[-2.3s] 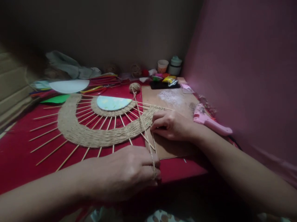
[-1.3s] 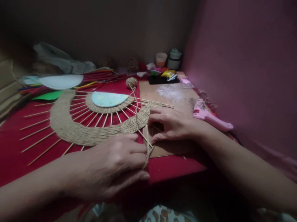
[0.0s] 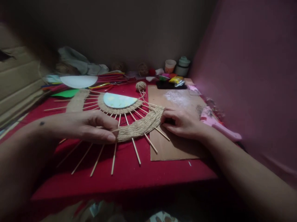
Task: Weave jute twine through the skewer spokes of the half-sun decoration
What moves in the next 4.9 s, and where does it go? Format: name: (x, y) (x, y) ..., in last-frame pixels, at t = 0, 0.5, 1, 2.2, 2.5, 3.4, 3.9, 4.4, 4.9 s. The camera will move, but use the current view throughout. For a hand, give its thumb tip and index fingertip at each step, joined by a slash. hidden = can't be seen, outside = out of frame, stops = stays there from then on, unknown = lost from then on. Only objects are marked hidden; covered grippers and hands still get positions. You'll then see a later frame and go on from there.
strand of jute twine: (118, 129) (114, 122) (114, 122) (110, 123) (106, 132) (98, 169) (114, 179) (110, 183) (94, 163)
left hand: (120, 125)/(112, 133) (111, 113)/(111, 124) (111, 113)/(111, 122) (108, 123)/(107, 129) (105, 137)/(101, 138) (96, 178)/(98, 185) (107, 192)/(113, 194) (104, 200)/(108, 204) (86, 169)/(93, 168)
right hand: (167, 125)/(163, 126) (176, 107)/(170, 105) (169, 110)/(166, 107) (130, 136)/(127, 136) (133, 135)/(128, 135) (128, 145)/(128, 146) (124, 147)/(116, 150) (122, 148)/(122, 149) (121, 142)/(117, 145)

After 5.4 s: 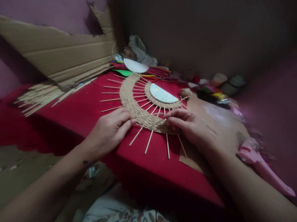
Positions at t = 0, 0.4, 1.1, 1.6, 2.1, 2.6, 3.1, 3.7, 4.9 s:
strand of jute twine: (137, 124) (121, 111) (119, 115) (112, 134) (113, 136) (121, 116) (117, 103) (114, 92) outside
left hand: (134, 121)/(134, 125) (121, 109)/(119, 109) (116, 115)/(117, 114) (109, 133)/(107, 140) (109, 136)/(108, 142) (116, 113)/(116, 116) (114, 101)/(115, 104) (110, 83)/(110, 82) outside
right hand: (168, 118)/(165, 117) (164, 127)/(160, 126) (138, 124)/(134, 123) (138, 125)/(137, 126) (139, 124)/(136, 125) (136, 124)/(132, 123) (137, 125)/(130, 123) (137, 126)/(131, 124) (137, 127)/(133, 126)

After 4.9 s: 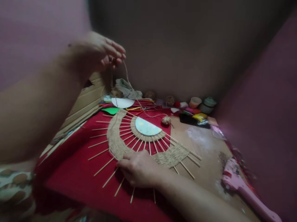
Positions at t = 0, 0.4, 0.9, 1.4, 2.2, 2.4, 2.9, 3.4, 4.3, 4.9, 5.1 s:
half-sun decoration of skewers and woven jute: (143, 138) (142, 139) (140, 140) (140, 139) (138, 133) (138, 139) (138, 139) (138, 141) (140, 140) (140, 139) (154, 134)
strand of jute twine: (125, 67) (101, 117) (112, 156) (111, 157) (100, 156) (100, 154) (92, 156) (86, 161) (109, 137) (107, 132) (106, 131)
left hand: (127, 54)/(124, 55) (109, 134)/(110, 132) (113, 155)/(112, 159) (108, 158)/(109, 160) (97, 159)/(100, 158) (96, 157)/(99, 156) (90, 156)/(91, 157) (83, 161)/(85, 163) (109, 135)/(107, 136) (106, 133)/(106, 134) (107, 132)/(106, 134)
right hand: (124, 172)/(120, 170) (125, 171)/(119, 170) (125, 171)/(118, 164) (128, 171)/(118, 163) (126, 150)/(118, 152) (111, 143)/(103, 146) (104, 150)/(107, 152) (104, 149)/(107, 152) (114, 143)/(110, 142) (116, 139)/(111, 140) (132, 129)/(130, 130)

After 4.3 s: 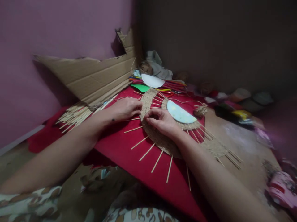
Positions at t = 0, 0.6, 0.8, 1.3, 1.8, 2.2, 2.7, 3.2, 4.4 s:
half-sun decoration of skewers and woven jute: (179, 124) (179, 123) (192, 122) (171, 125) (172, 124) (176, 121) (176, 129) (181, 120) (180, 120)
strand of jute twine: (140, 113) (138, 108) (137, 107) (138, 108) (140, 114) (144, 116) (140, 111) (137, 111) (137, 107)
left hand: (141, 112)/(138, 112) (138, 109)/(136, 110) (139, 109)/(136, 110) (139, 110)/(136, 111) (143, 114)/(138, 117) (144, 116)/(141, 118) (140, 110)/(138, 112) (137, 113)/(133, 114) (136, 104)/(134, 105)
right hand: (148, 121)/(145, 119) (151, 117)/(146, 117) (167, 110)/(163, 111) (167, 122)/(175, 103) (171, 122)/(170, 101) (179, 120)/(174, 104) (168, 114)/(161, 107) (145, 116)/(143, 119) (147, 116)/(145, 118)

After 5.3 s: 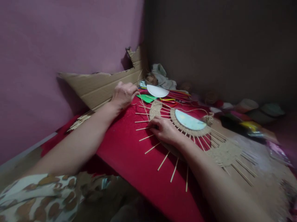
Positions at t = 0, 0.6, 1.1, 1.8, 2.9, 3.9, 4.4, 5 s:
strand of jute twine: (141, 99) (133, 110) (149, 117) (150, 119) (155, 125) (145, 126) (141, 126) (136, 126)
left hand: (139, 93)/(138, 94) (136, 94)/(140, 94) (147, 118)/(149, 118) (150, 119)/(149, 121) (156, 126)/(152, 127) (142, 125)/(137, 125) (139, 124)/(134, 126) (134, 125)/(129, 125)
right hand: (153, 129)/(148, 129) (153, 128)/(148, 129) (153, 128)/(150, 128) (162, 121)/(158, 118) (180, 120)/(181, 114) (182, 124)/(181, 116) (151, 123)/(150, 125) (150, 123)/(150, 124)

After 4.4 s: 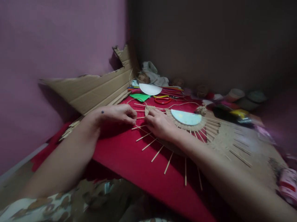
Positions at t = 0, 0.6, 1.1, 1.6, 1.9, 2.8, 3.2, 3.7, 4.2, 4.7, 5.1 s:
strand of jute twine: (138, 126) (132, 127) (145, 109) (148, 115) (142, 119) (136, 121) (134, 121) (133, 122) (137, 116) (142, 113) (138, 110)
left hand: (135, 124)/(131, 126) (130, 125)/(125, 126) (144, 113)/(142, 114) (148, 118)/(145, 119) (142, 120)/(139, 121) (134, 121)/(130, 122) (130, 121)/(127, 122) (130, 121)/(126, 122) (135, 115)/(131, 116) (141, 110)/(139, 110) (136, 106)/(134, 107)
right hand: (147, 122)/(146, 124) (146, 122)/(146, 123) (157, 115)/(153, 113) (156, 118)/(153, 114) (157, 123)/(155, 117) (145, 123)/(144, 125) (143, 119)/(144, 120) (144, 117)/(143, 119) (144, 118)/(143, 119) (147, 121)/(144, 121) (146, 120)/(145, 118)

